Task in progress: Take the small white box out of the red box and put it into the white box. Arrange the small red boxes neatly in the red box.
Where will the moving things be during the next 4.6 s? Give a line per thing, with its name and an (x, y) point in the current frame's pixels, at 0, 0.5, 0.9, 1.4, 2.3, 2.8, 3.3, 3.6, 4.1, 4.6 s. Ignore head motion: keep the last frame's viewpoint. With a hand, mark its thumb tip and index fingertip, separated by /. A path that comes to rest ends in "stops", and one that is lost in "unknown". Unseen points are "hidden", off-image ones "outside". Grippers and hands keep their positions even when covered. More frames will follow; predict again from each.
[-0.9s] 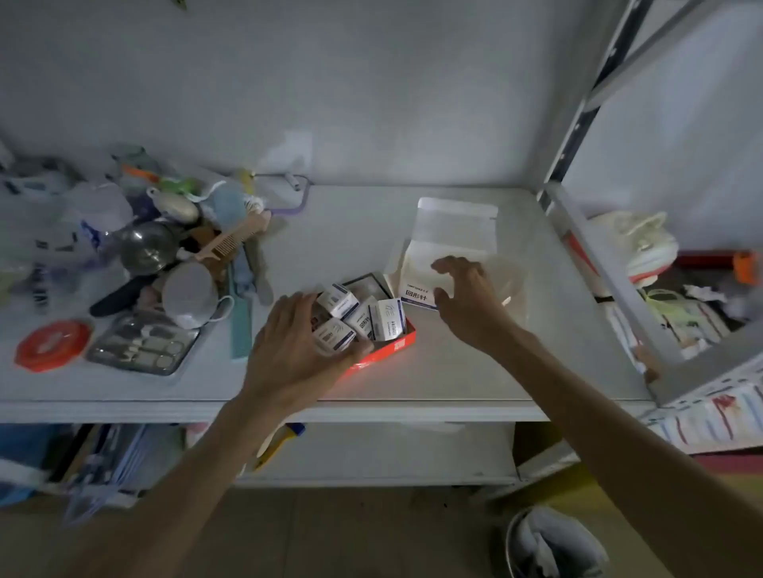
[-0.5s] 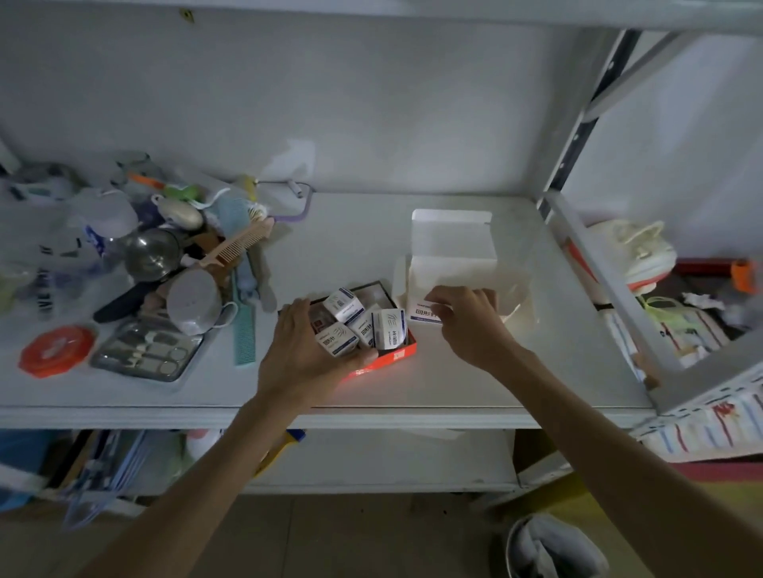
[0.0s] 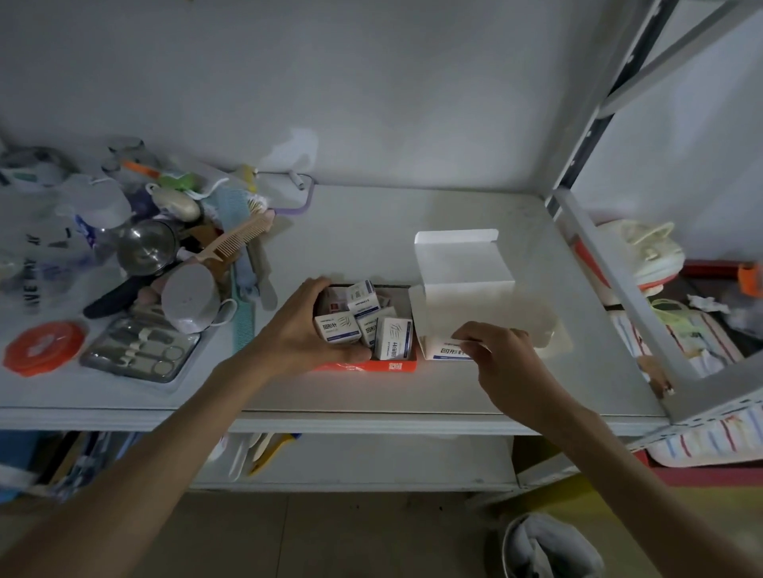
open red cardboard box: (361, 333) (357, 322) (372, 316) stops
small white box with blue stripe: (337, 328) (337, 328) (335, 333) (386, 303) (445, 343) stops
small white box with blue stripe: (395, 338) (395, 338) (393, 339) (476, 272) (490, 341) (486, 351) stops
small white box with blue stripe: (361, 297) (361, 297) (361, 297) (361, 297) (361, 297) (361, 297) (359, 299) (362, 297) (448, 285) (458, 322)
small white box with blue stripe: (374, 325) (374, 325) (374, 325) (374, 325) hidden hidden (376, 328) (369, 330) (499, 305) (492, 327)
left hand: (370, 353)/(351, 284) (356, 347)/(336, 293) (333, 352)/(339, 316) (393, 329)/(391, 287) (459, 369)/(458, 315) (481, 342)/(467, 290) (355, 295)/(348, 280) (383, 287)/(361, 290) (447, 306)/(463, 274) (465, 331)/(477, 299)
right hand: (473, 342)/(452, 346) (428, 322)/(439, 311) (398, 331)/(377, 303) (482, 270)/(485, 259) (499, 334)/(498, 324) (495, 323)/(483, 331) (381, 335)/(375, 306) (379, 331)/(370, 308) (495, 327)/(492, 295) (496, 334)/(480, 313)

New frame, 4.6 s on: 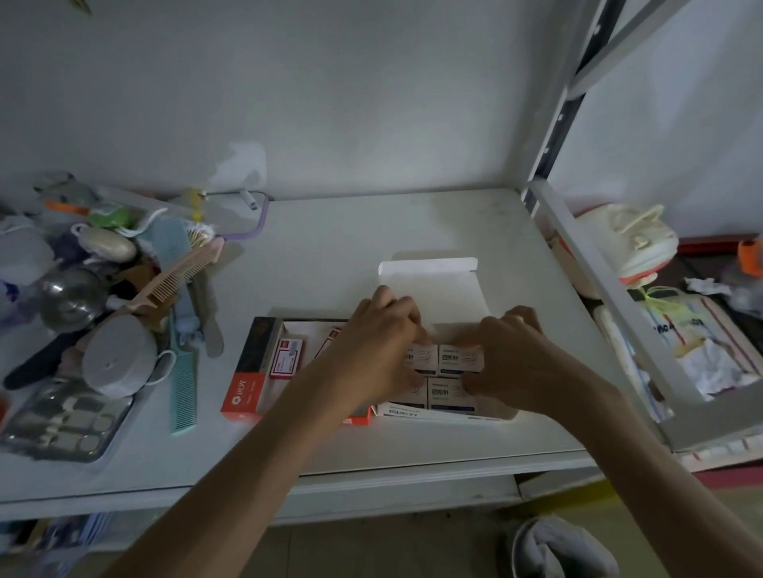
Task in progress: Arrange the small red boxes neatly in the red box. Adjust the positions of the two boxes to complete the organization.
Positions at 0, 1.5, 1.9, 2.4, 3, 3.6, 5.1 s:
open red cardboard box: (298, 369) (301, 379) (299, 383) (299, 383) (304, 384) (298, 383) (300, 375)
small white box with blue stripe: (420, 358) hidden hidden (400, 358) stops
small white box with blue stripe: (459, 359) (439, 359) stops
small red box: (286, 358) (286, 358) (268, 394) (271, 397) (268, 405) stops
small red box: (329, 342) (296, 391) (298, 389) (306, 388) (293, 407) stops
left hand: (427, 369)/(440, 328) (284, 449)/(282, 378) (280, 415)/(284, 378) (289, 409)/(278, 390) (273, 451)/(285, 383) (295, 449)/(256, 325) (280, 398)/(272, 349)
right hand: (463, 369)/(445, 343) (313, 408)/(296, 369) (307, 402)/(287, 368) (319, 406)/(310, 370) (313, 394)/(302, 391) (448, 313)/(441, 282) (489, 371)/(482, 357)

